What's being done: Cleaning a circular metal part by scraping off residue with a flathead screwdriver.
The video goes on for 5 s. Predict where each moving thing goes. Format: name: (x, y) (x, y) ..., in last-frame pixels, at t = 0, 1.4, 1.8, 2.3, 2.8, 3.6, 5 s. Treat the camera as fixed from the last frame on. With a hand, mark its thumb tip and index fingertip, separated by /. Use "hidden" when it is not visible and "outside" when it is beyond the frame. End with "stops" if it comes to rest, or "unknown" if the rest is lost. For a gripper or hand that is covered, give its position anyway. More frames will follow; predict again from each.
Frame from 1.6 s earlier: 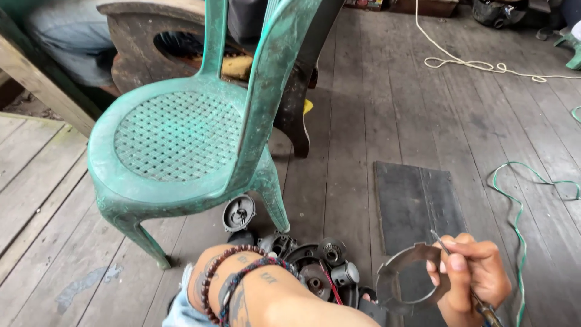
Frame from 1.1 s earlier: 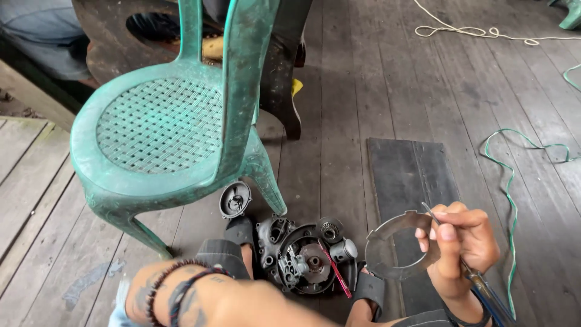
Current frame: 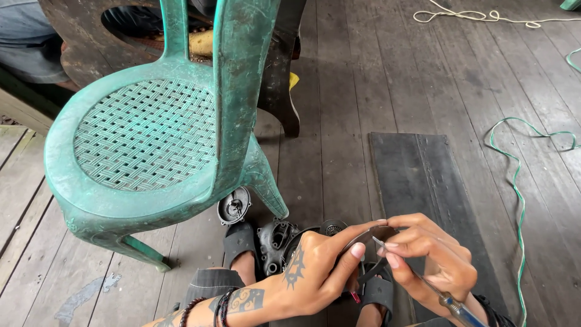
flat metal ring with tabs: (367, 257) (375, 267) (374, 267) (371, 264) (375, 267) (369, 266) (372, 262)
blue-handled flathead screwdriver: (441, 296) (456, 305) (454, 308) (454, 301) (455, 301) (453, 301) (448, 309)
left hand: (357, 247)/(382, 222) (366, 253)/(393, 232) (367, 253)/(391, 233) (364, 249)/(389, 230) (366, 250)/(390, 233) (363, 242)/(388, 233) (368, 259)/(393, 234)
right hand: (387, 256)/(392, 256) (397, 261)/(403, 263) (399, 264)/(405, 265) (395, 262)/(399, 261) (398, 259)/(406, 261) (393, 262)/(400, 261) (388, 269)/(395, 266)

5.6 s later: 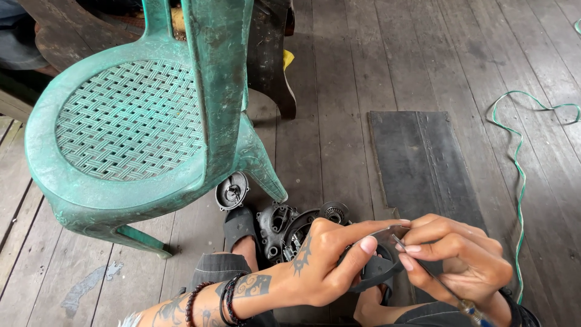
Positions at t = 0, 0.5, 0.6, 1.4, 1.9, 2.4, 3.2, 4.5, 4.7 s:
flat metal ring with tabs: (377, 257) (375, 257) (374, 257) (372, 258) (373, 257) (383, 260) (389, 243) (412, 266) (415, 269)
blue-handled flathead screwdriver: (461, 303) (462, 299) (465, 297) (465, 296) (463, 296) (531, 272) hidden hidden hidden
left hand: (369, 242)/(400, 226) (367, 240)/(396, 221) (368, 240)/(397, 221) (366, 239)/(395, 223) (367, 236)/(395, 222) (370, 235)/(398, 233) (373, 228)/(396, 222) (408, 270)/(427, 257) (410, 273)/(429, 262)
right hand: (402, 258)/(416, 258) (398, 259)/(411, 260) (399, 258)/(412, 258) (399, 260)/(412, 259) (397, 256)/(412, 257) (483, 221)/(468, 206) outside outside (434, 326)/(442, 316)

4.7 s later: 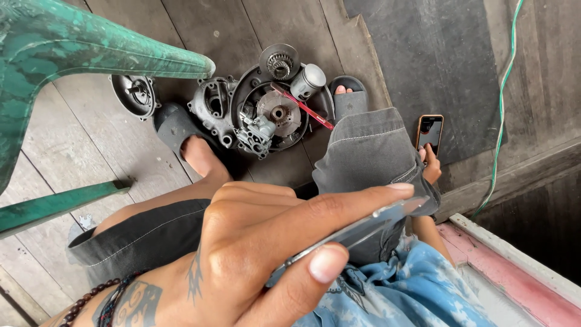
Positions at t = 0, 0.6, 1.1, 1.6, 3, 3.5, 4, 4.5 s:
flat metal ring with tabs: (352, 233) (296, 197) (264, 197) (269, 214) (246, 232) (212, 199) (330, 215) (285, 211)
blue-handled flathead screwdriver: hidden (535, 240) (508, 202) (537, 260) (471, 262) (427, 240) outside (567, 155)
left hand: (334, 263)/(388, 194) (235, 194)/(290, 116) (137, 150)/(229, 137) (221, 183)/(282, 149) (197, 204)/(249, 172) (138, 157)/(204, 128) (279, 182)/(321, 145) (195, 180)/(253, 147)
right hand: (419, 155)/(428, 143) (477, 106)/(451, 82) (473, 63)/(440, 47) (355, 185)/(369, 179) (306, 197)/(319, 211) (243, 175)/(264, 181) (414, 185)/(430, 180) (339, 175)/(349, 162)

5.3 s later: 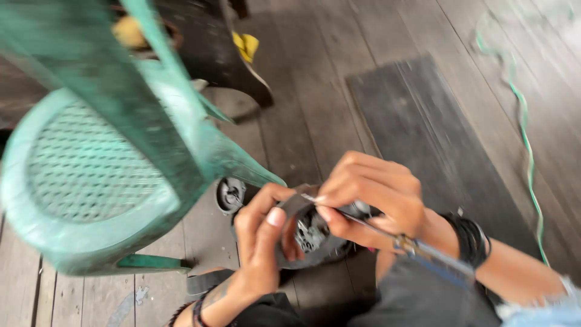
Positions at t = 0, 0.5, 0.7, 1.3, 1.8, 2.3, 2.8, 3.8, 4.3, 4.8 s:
flat metal ring with tabs: (307, 227) (286, 232) (286, 237) (286, 233) (286, 228) (293, 232) (300, 233) (293, 237) (293, 236) (299, 243)
blue-handled flathead screwdriver: (398, 241) (385, 254) (383, 255) (379, 262) (377, 244) (387, 246) (388, 242) (400, 257) (396, 256) (408, 265)
left hand: (279, 212)/(303, 199) (264, 222)/(289, 205) (261, 227)/(287, 208) (262, 223)/(288, 207) (262, 208)/(287, 193) (268, 213)/(294, 199) (273, 216)/(299, 202) (262, 236)/(290, 208) (266, 233)/(292, 206) (275, 236)/(301, 214)
right hand: (322, 208)/(330, 205) (311, 218)/(322, 224) (309, 219)/(320, 224) (309, 220)/(322, 225) (305, 205)/(315, 207) (313, 211)/(323, 213) (316, 202)/(325, 204) (315, 225)/(322, 226) (309, 226)/(326, 228) (316, 232)/(335, 235)

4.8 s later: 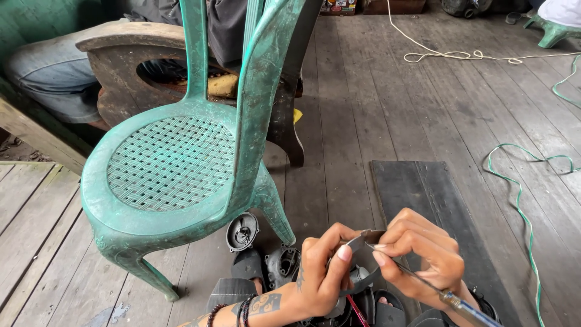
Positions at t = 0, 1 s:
flat metal ring with tabs: (360, 262) (334, 262)
blue-handled flathead screwdriver: (443, 295) (384, 263)
left hand: (347, 249)/(364, 243) (338, 242)/(333, 246)
right hand: (375, 257)/(389, 263) (363, 235)/(363, 227)

